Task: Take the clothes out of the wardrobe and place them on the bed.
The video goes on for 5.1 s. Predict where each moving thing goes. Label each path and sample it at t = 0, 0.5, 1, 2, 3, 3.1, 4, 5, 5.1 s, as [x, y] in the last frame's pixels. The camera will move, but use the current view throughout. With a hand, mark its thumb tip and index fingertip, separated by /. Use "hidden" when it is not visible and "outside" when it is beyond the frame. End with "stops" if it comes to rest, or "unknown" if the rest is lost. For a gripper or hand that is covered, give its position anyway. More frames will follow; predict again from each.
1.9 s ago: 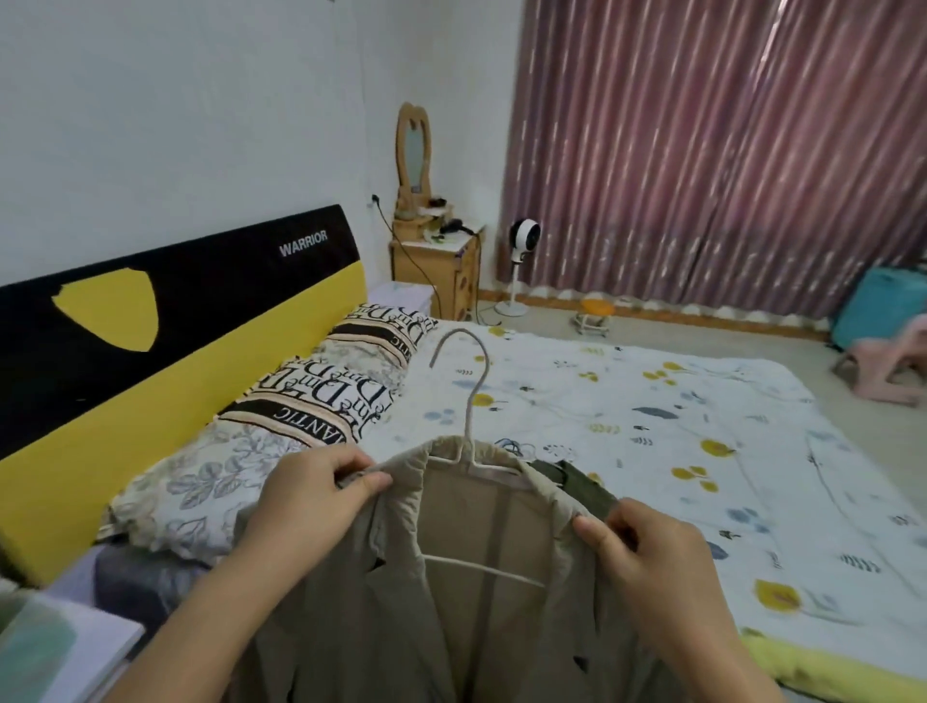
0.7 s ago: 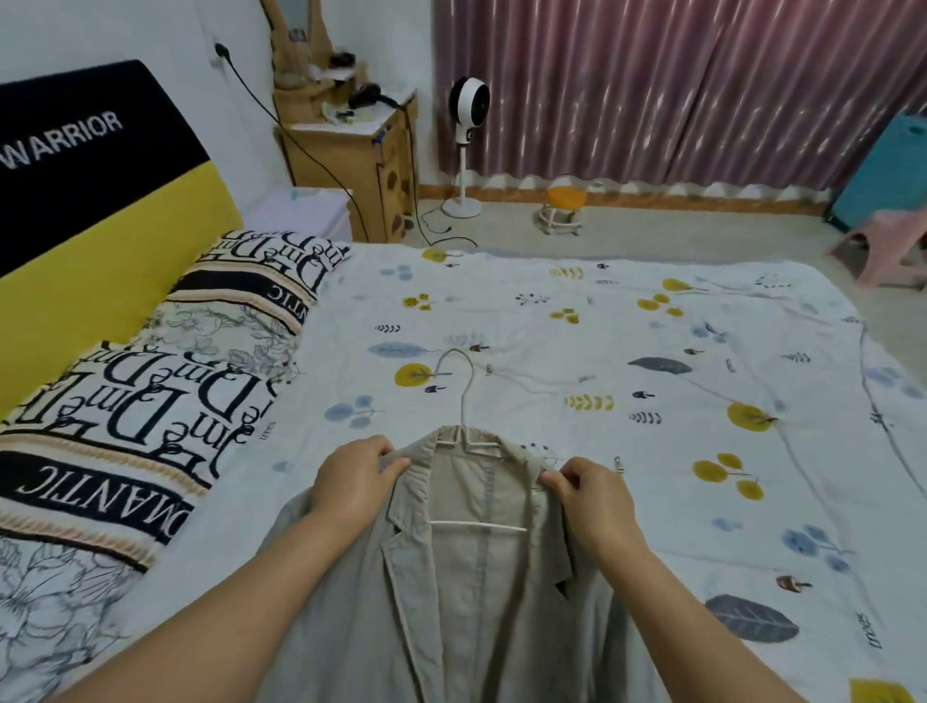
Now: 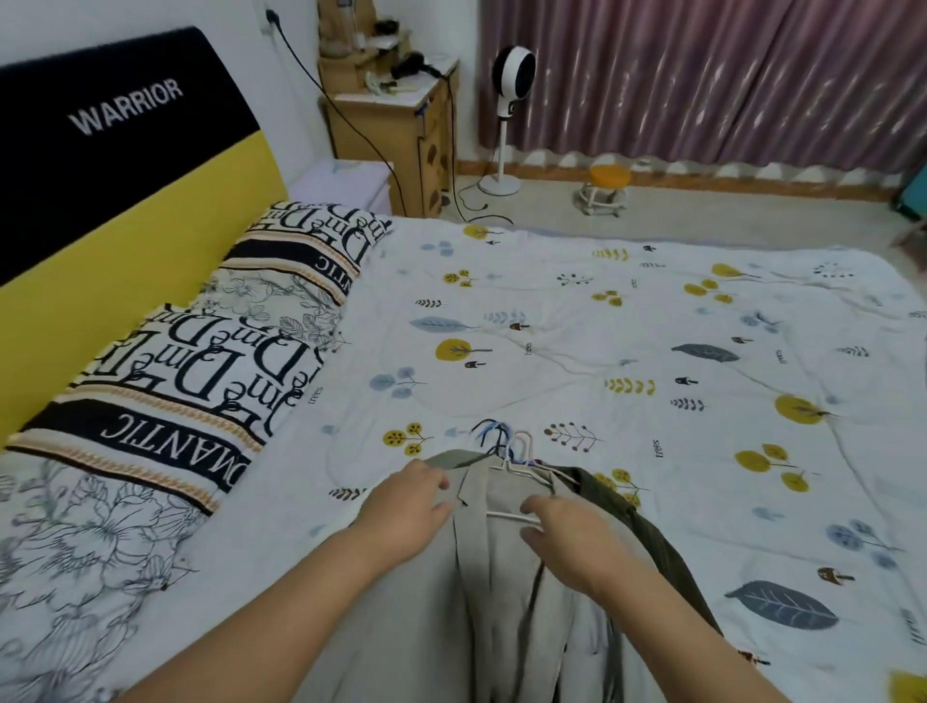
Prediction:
left hand: [453, 491]/[449, 471] outside/[37, 701] unknown
right hand: [521, 518]/[519, 497] outside/[240, 688] unknown

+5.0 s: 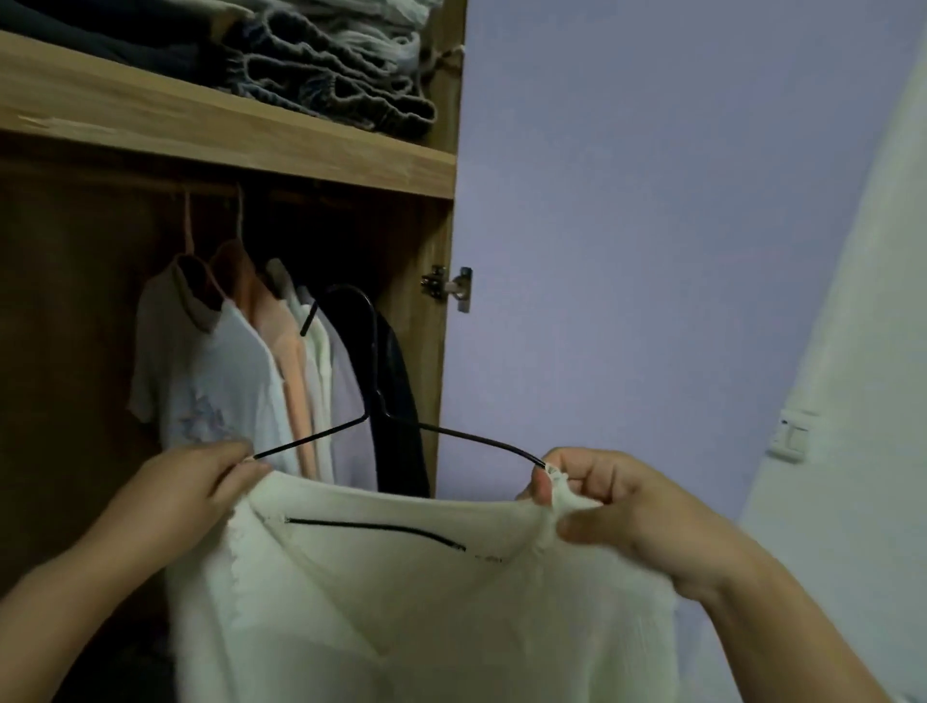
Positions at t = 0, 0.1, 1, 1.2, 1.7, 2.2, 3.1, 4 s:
cream collared blouse on black hanger: [406, 623] [435, 641] outside hidden hidden hidden hidden hidden
left hand: [261, 465]/[240, 493] [305, 469]/[277, 493] outside unknown
right hand: [557, 535]/[540, 514] [605, 540]/[570, 510] unknown

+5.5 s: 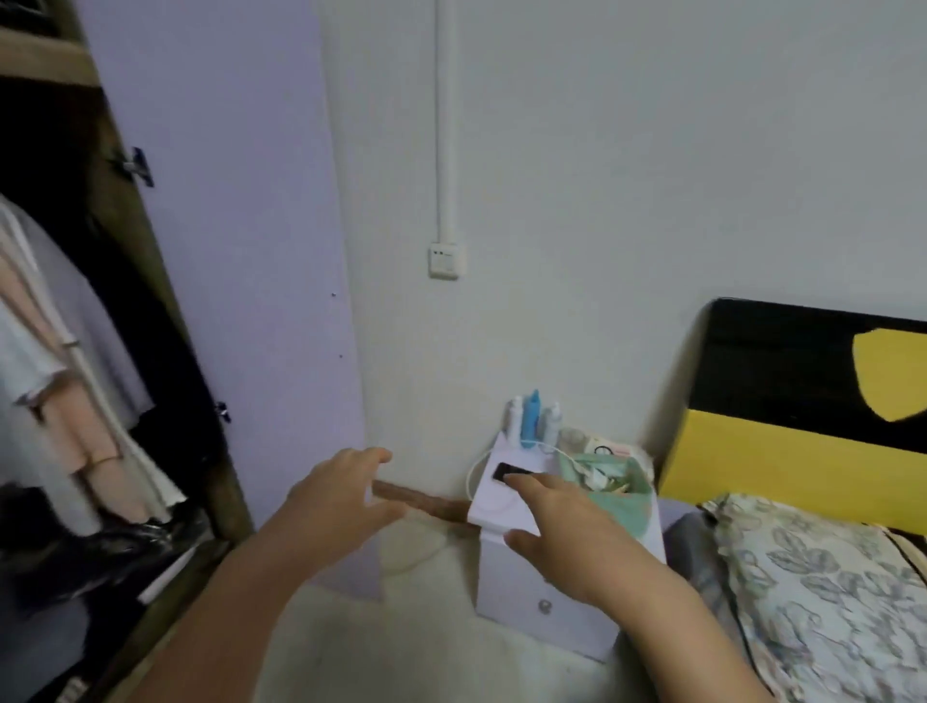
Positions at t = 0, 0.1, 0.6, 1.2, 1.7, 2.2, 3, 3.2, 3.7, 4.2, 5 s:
white printed T-shirt on pink hanger: [26, 399] [26, 399] [26, 399] [26, 399] [26, 399] outside [9, 326] [116, 365] [348, 434] [485, 526] outside
left hand: [409, 492]/[394, 439] [348, 479]/[334, 428] [60, 412]/[56, 373] outside outside outside outside outside [244, 270]/[238, 291] [416, 311]/[413, 323] [808, 673]/[752, 645]
right hand: [498, 519]/[495, 459] [432, 498]/[430, 441] [143, 424]/[148, 379] [23, 286]/[5, 267] outside outside [53, 264]/[4, 244] [147, 285]/[106, 267] [366, 304]/[369, 326] [504, 409]/[487, 422] unknown

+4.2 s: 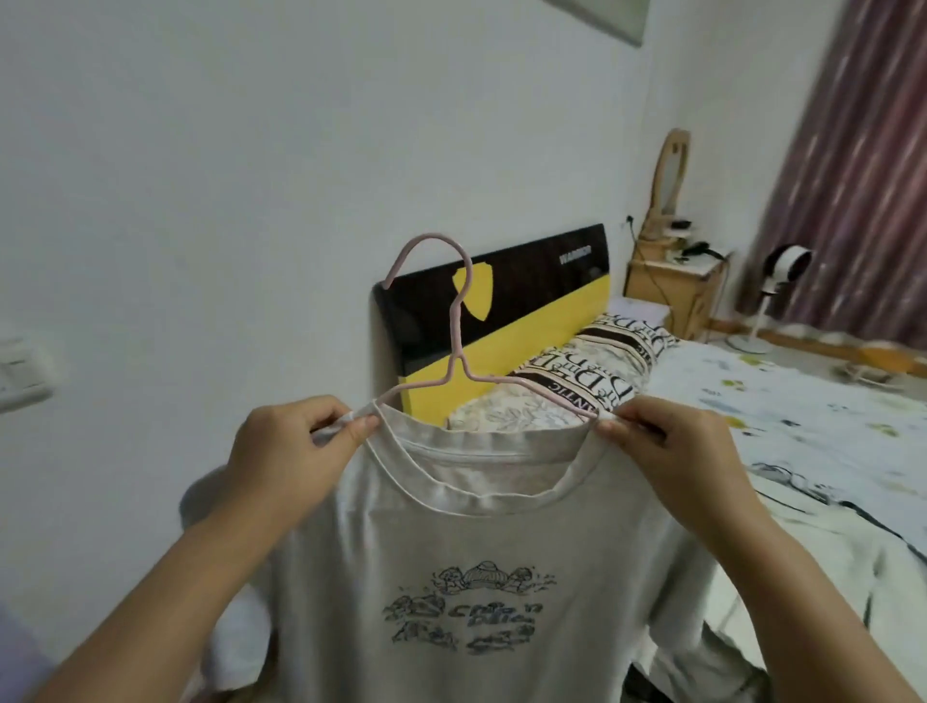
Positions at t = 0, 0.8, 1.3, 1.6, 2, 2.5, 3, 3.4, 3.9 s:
white printed T-shirt on pink hanger: [471, 580] [791, 606] [808, 545] [793, 505] [800, 500] [785, 524] [774, 538] [750, 529] [750, 529]
left hand: [374, 417]/[353, 441] [751, 418]/[729, 430] [787, 393]/[766, 401] [780, 378]/[764, 384] [788, 377]/[777, 381] [780, 413]/[776, 414] [773, 427]/[769, 430] [785, 405]/[784, 405] [741, 361]/[740, 356]
right hand: [594, 423]/[610, 440] outside outside outside outside/[926, 429] [893, 464]/[885, 461] [848, 465]/[851, 468] [827, 425]/[833, 430] [778, 369]/[782, 367]

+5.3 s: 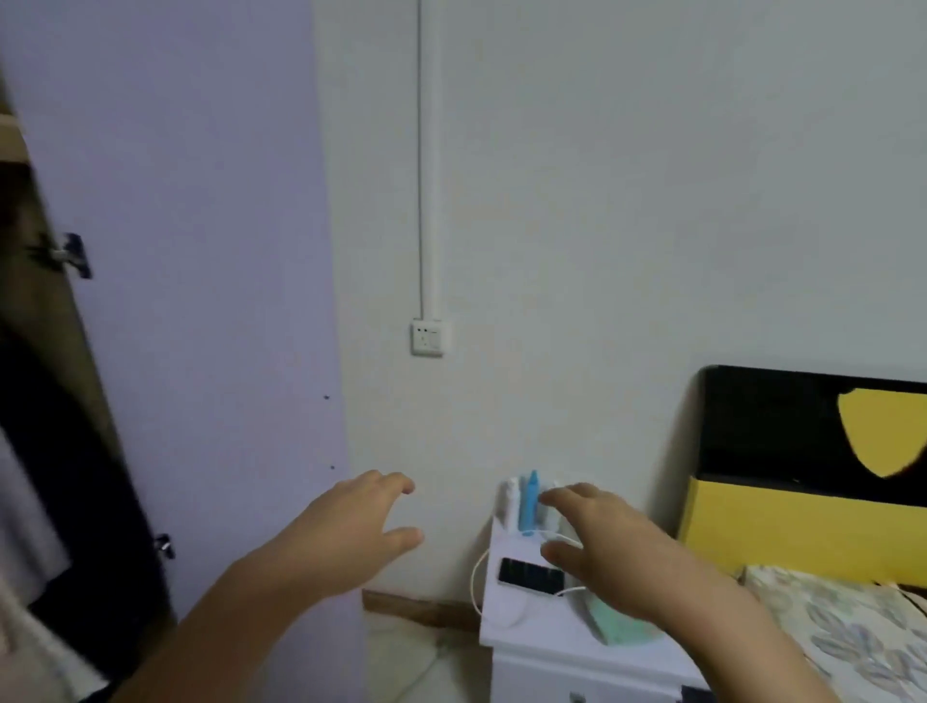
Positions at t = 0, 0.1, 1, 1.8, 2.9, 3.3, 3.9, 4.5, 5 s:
peach jacket on teal hanger: hidden outside outside outside outside outside [128, 491] [354, 531] [463, 658]
left hand: [429, 514]/[425, 465] [352, 501]/[353, 455] outside outside outside outside outside [239, 398]/[214, 417] [396, 455]/[376, 464]
right hand: [530, 529]/[523, 475] [447, 508]/[444, 458] [3, 407]/outside outside outside unknown

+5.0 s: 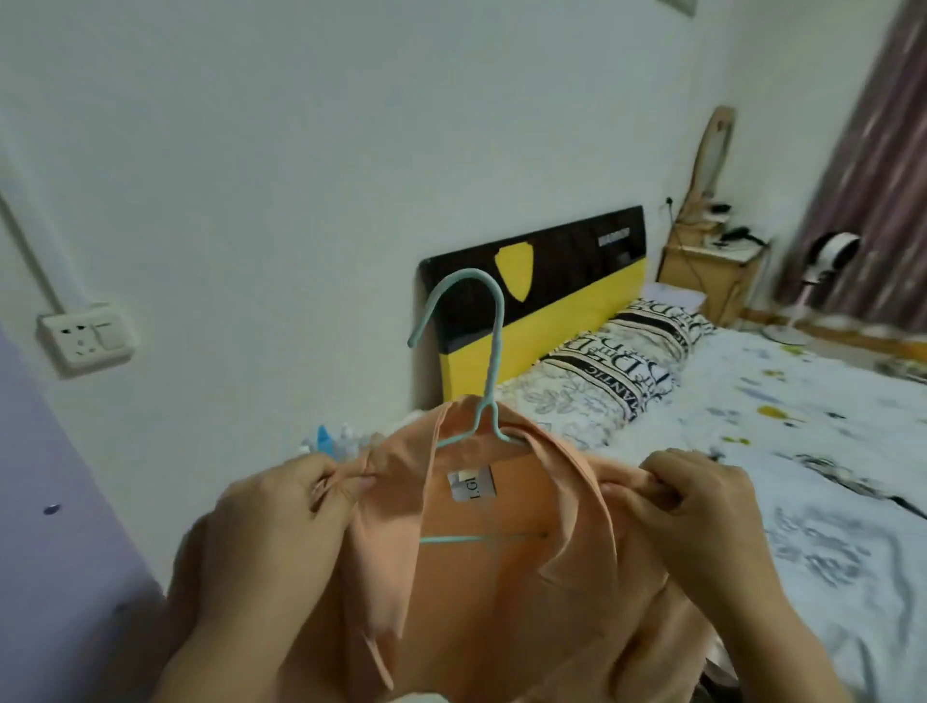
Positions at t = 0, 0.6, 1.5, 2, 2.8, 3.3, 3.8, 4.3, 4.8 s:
peach jacket on teal hanger: [471, 602] [785, 631] [867, 545] [853, 520] [783, 583] [770, 597] stops
left hand: [374, 471]/[343, 504] [745, 469]/[740, 475] [872, 378]/[854, 386] [857, 367]/[839, 375] [807, 475]/[794, 457] [806, 464]/[793, 464] [797, 409]/[792, 411] [720, 359]/[710, 360] [660, 376]/[640, 374]
right hand: [594, 492]/[666, 508] outside outside outside [902, 497]/[907, 499] [894, 498]/[889, 504] [860, 438]/[853, 441] [775, 372]/[764, 368] [718, 370]/[699, 361]

